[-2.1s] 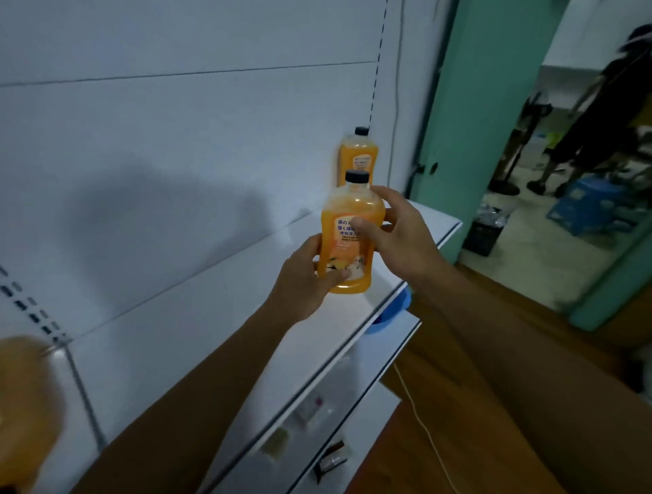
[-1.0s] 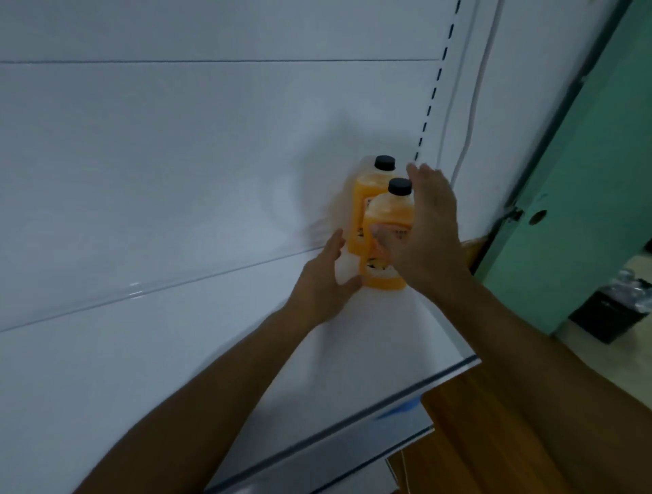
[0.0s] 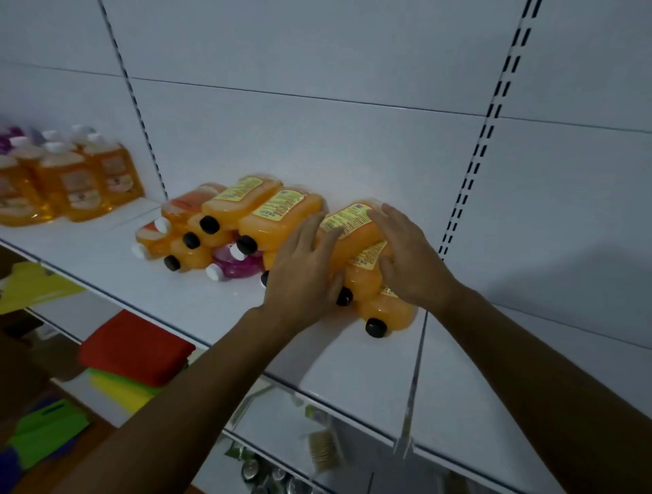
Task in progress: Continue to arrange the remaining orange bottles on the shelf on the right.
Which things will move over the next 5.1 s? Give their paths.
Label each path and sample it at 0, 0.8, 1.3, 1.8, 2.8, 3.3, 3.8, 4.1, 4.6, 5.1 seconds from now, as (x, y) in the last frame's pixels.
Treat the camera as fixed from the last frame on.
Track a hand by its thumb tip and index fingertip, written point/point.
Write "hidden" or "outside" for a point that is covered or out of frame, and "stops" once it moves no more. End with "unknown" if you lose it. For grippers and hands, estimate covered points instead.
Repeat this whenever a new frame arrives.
orange bottle with black cap: (346, 230) (499, 236) outside outside hidden hidden hidden outside stops
orange bottle with black cap: (365, 269) (365, 269) (365, 269) (365, 269) (365, 269) (370, 256) (501, 255) outside outside outside
left hand: (344, 270)/(338, 230) (512, 246)/(482, 185) outside outside (439, 270)/(431, 231) (359, 291)/(371, 242) (493, 274)/(494, 229) outside outside outside
right hand: (381, 252)/(373, 208) (501, 262)/(522, 241) outside outside (426, 295)/(434, 262) (397, 278)/(398, 246) (476, 289)/(507, 253) outside outside outside

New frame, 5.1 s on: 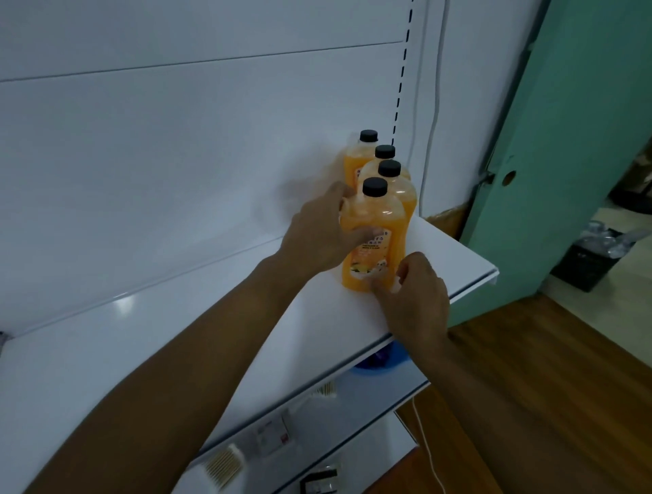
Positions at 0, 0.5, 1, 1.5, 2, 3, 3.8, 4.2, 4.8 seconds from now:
orange bottle with black cap: outside outside outside outside (172, 263) (251, 198) stops
left hand: (383, 228)/(354, 193) (128, 312)/(103, 278) outside outside (193, 283)/(184, 252) (225, 261)/(202, 242) outside outside outside
right hand: (371, 273)/(396, 275) (154, 330)/(161, 299) outside outside (163, 256)/(173, 212) (174, 215)/(182, 155) outside outside outside

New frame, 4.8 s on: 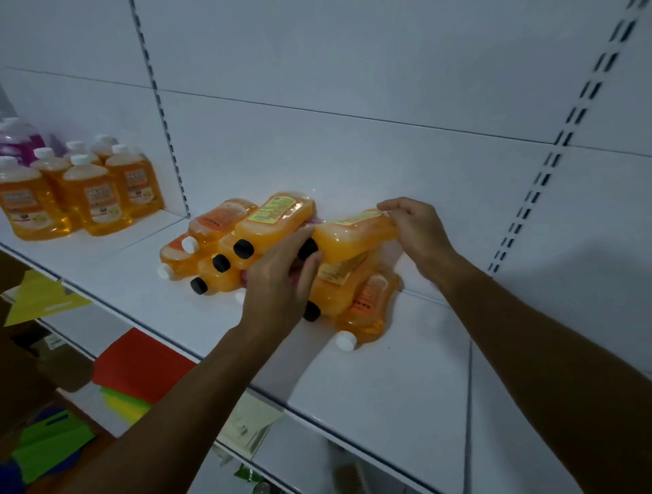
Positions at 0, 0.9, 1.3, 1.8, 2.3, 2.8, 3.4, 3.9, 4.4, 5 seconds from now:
orange bottle with black cap: (349, 235) outside outside outside outside stops
orange bottle with black cap: (338, 283) (338, 283) (338, 283) (338, 283) (338, 283) (345, 271) (390, 267) outside outside outside
left hand: (318, 253)/(309, 224) outside outside outside outside (355, 304)/(335, 257) (394, 281)/(381, 248) outside outside outside
right hand: (391, 210)/(376, 204) outside outside outside (648, 400)/outside (379, 276)/(387, 248) (391, 281)/(416, 240) outside outside outside

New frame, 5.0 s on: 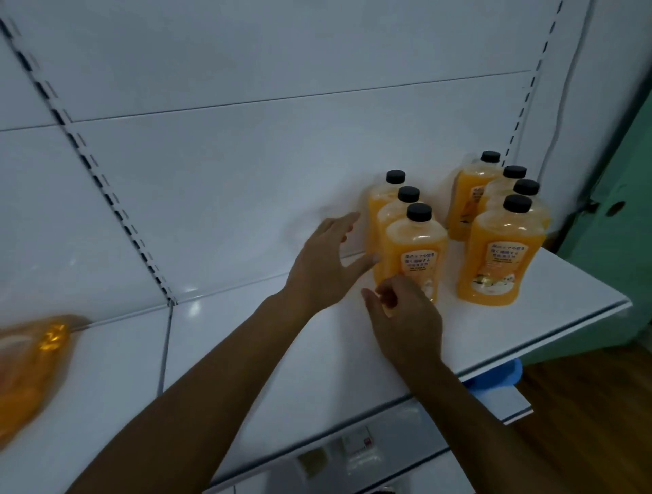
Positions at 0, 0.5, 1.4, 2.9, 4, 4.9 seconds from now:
orange bottle with black cap: outside outside outside hidden outside (402, 287)
left hand: (381, 253)/(357, 210) outside outside unknown
right hand: (364, 292)/(376, 295) (53, 346)/(54, 319) outside unknown

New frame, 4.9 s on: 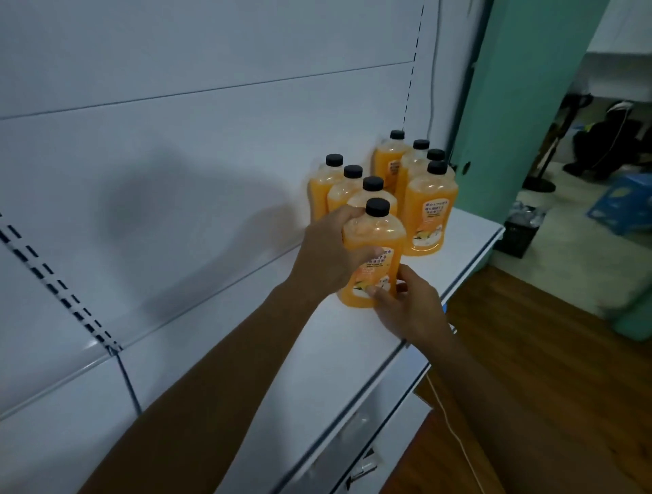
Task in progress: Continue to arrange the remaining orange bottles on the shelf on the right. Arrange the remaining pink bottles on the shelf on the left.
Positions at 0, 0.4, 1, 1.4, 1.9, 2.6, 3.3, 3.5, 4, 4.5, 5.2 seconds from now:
left hand: (382, 249)/(362, 213) (376, 266)/(348, 205) outside unknown
right hand: (368, 283)/(379, 267) (366, 305)/(387, 286) outside/(25, 474) outside unknown

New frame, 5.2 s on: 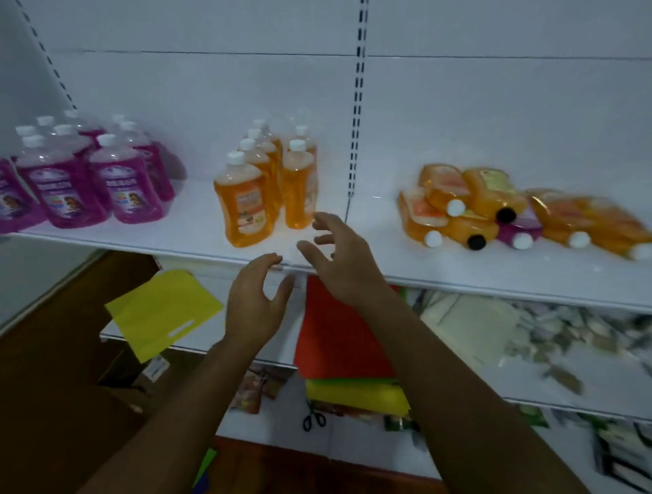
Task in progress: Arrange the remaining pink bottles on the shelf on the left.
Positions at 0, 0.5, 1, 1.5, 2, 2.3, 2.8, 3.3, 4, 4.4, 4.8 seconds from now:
orange bottle with black cap: (494, 193) (494, 193) (489, 187) (574, 189) outside outside outside outside hidden hidden hidden
orange bottle with white cap: (616, 226) (616, 226) (616, 226) (616, 226) (616, 226) (616, 226) (616, 226) (616, 226) (616, 226) (622, 220) outside
left hand: (291, 276)/(280, 259) (438, 244)/(424, 218) (464, 200)/(464, 173) (547, 205)/(547, 152) outside outside outside outside (610, 254)/(601, 223) (628, 242)/(613, 211) outside
right hand: (299, 240)/(312, 211) (473, 256)/(488, 228) (493, 224)/(484, 179) (593, 201)/(594, 157) outside outside outside outside (643, 252)/(629, 212) (636, 246)/(632, 209) outside

